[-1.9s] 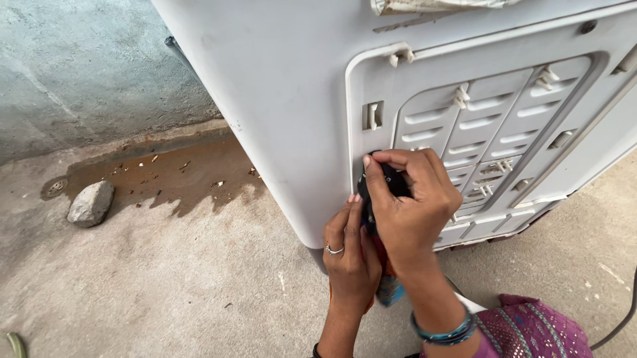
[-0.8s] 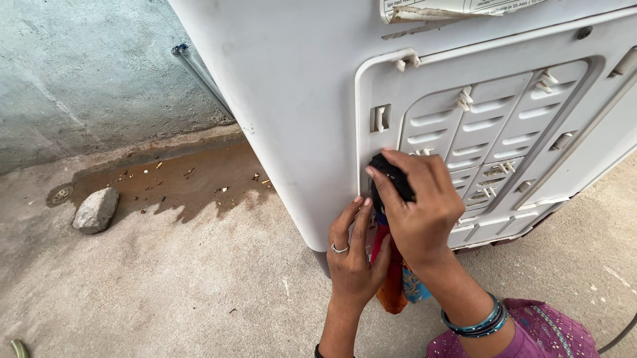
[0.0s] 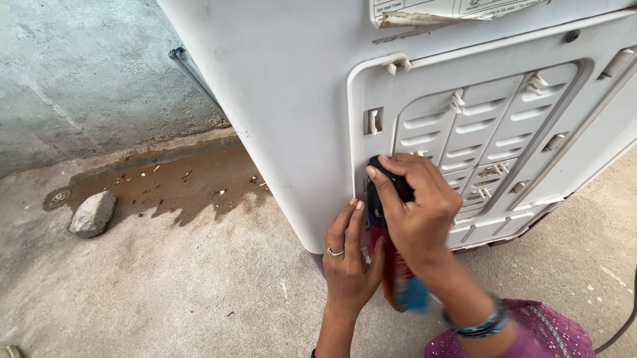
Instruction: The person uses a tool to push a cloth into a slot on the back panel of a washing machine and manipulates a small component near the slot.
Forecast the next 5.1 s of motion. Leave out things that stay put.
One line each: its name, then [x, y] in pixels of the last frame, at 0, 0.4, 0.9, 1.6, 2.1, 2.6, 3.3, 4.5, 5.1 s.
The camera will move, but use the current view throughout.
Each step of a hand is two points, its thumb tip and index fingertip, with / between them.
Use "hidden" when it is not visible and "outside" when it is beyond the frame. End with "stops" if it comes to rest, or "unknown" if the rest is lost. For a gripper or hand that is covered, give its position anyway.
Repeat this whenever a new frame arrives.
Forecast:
right hand: [374, 167]/[384, 160] [373, 169]/[385, 162] [379, 173]/[376, 159] [385, 171]/[377, 164] [371, 167]/[378, 157] [374, 163]/[386, 162] [383, 171]/[391, 165] [383, 176]/[385, 160] [387, 181]/[379, 165]

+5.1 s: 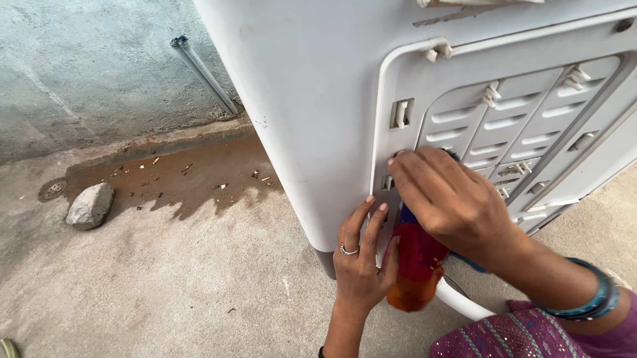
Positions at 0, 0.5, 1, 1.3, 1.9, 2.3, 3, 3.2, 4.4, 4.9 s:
multicolored patterned cloth: [414, 235] [393, 226] [401, 236] [404, 236] [393, 226] [398, 235] [413, 224] [411, 222] [389, 217] [414, 230]
left hand: [396, 234]/[383, 207] [389, 233]/[380, 204] [397, 235]/[377, 203] [390, 233]/[378, 203] [382, 232]/[376, 205] [389, 237]/[389, 212] [423, 243]/[400, 211] [421, 242]/[396, 212] [381, 243]/[383, 219] [424, 280]/[410, 238]
right hand: [408, 178]/[400, 160] [395, 158]/[406, 151] [409, 189]/[401, 155] [418, 177]/[410, 148] [391, 162]/[408, 162] [400, 194]/[407, 157] [406, 175]/[388, 169] [407, 168]/[396, 162] [416, 169]/[416, 161] [433, 188]/[438, 179]

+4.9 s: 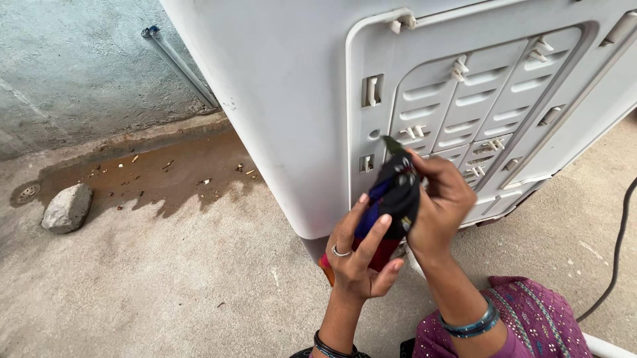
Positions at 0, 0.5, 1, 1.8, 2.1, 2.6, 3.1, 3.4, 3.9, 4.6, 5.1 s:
multicolored patterned cloth: [388, 209] [392, 238] [399, 238] [387, 253] [396, 232] [389, 239] [379, 246] [383, 247] [377, 254] [396, 239] [400, 251]
left hand: [398, 256]/[384, 216] [369, 216]/[370, 210] [380, 226]/[367, 204] [366, 211]/[359, 208] [365, 218]/[368, 223] [366, 219]/[368, 199] [364, 213]/[368, 206] [362, 212]/[366, 205] [366, 213]/[362, 202] [360, 215]/[350, 207] [383, 227]/[377, 210]
right hand: [406, 168]/[410, 159] [404, 195]/[412, 183] [414, 192]/[409, 178] [391, 229]/[389, 203] [424, 203]/[422, 193] [406, 215]/[409, 214] [396, 237]/[397, 227] [406, 226]/[401, 227] [391, 240]/[387, 229] [420, 211]/[415, 205] [407, 221]/[401, 215]

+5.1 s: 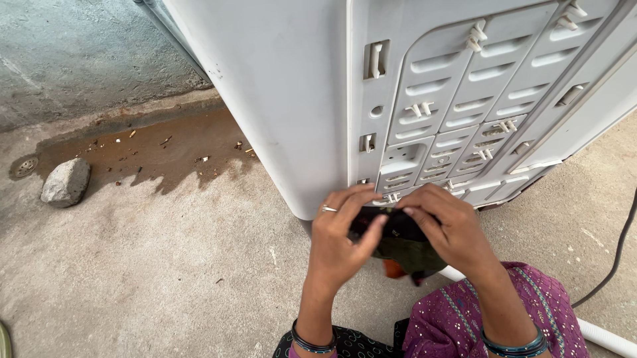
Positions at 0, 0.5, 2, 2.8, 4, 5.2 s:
multicolored patterned cloth: [400, 241] [388, 251] [391, 245] [384, 256] [397, 261] [380, 240]
left hand: [383, 215]/[377, 198] [375, 212]/[380, 198] [388, 219]/[375, 209] [386, 217]/[376, 210] [388, 206]/[377, 210] [362, 199]/[363, 191]
right hand: [408, 210]/[403, 204] [388, 225]/[394, 201] [403, 222]/[403, 225] [390, 228]/[394, 216] [395, 222]/[405, 216] [374, 217]/[388, 203]

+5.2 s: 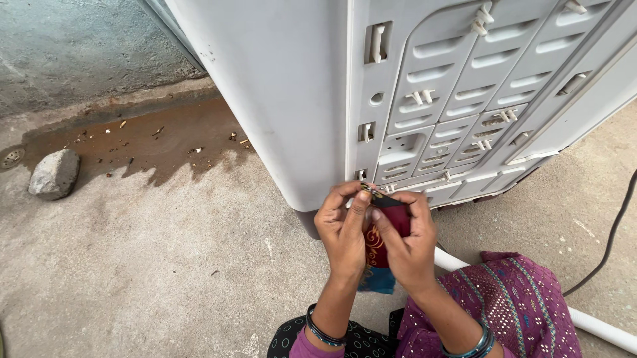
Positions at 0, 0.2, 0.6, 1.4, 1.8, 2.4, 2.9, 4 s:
multicolored patterned cloth: [380, 235] [374, 234] [379, 227] [400, 192] [408, 191] [390, 184] [389, 171] [386, 180]
left hand: [362, 193]/[363, 185] [352, 190]/[356, 185] [358, 190]/[359, 184] [350, 182]/[344, 164] stops
right hand: [374, 211]/[388, 197] [364, 215]/[380, 191] [368, 209]/[384, 193] [366, 163]/[370, 139] [360, 162]/[366, 141] [358, 154]/[370, 142] [367, 143]/[385, 145] [356, 144]/[368, 152]

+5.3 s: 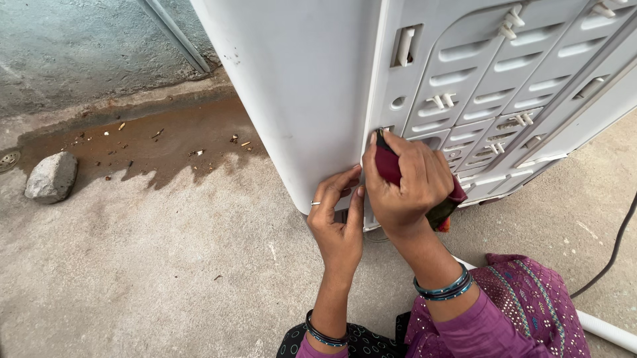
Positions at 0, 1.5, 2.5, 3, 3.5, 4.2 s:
right hand: [374, 142]/[387, 140] [392, 146]/[409, 133] [385, 146]/[398, 141] [384, 140]/[398, 137] [383, 141]/[397, 139] [381, 153]/[393, 149]

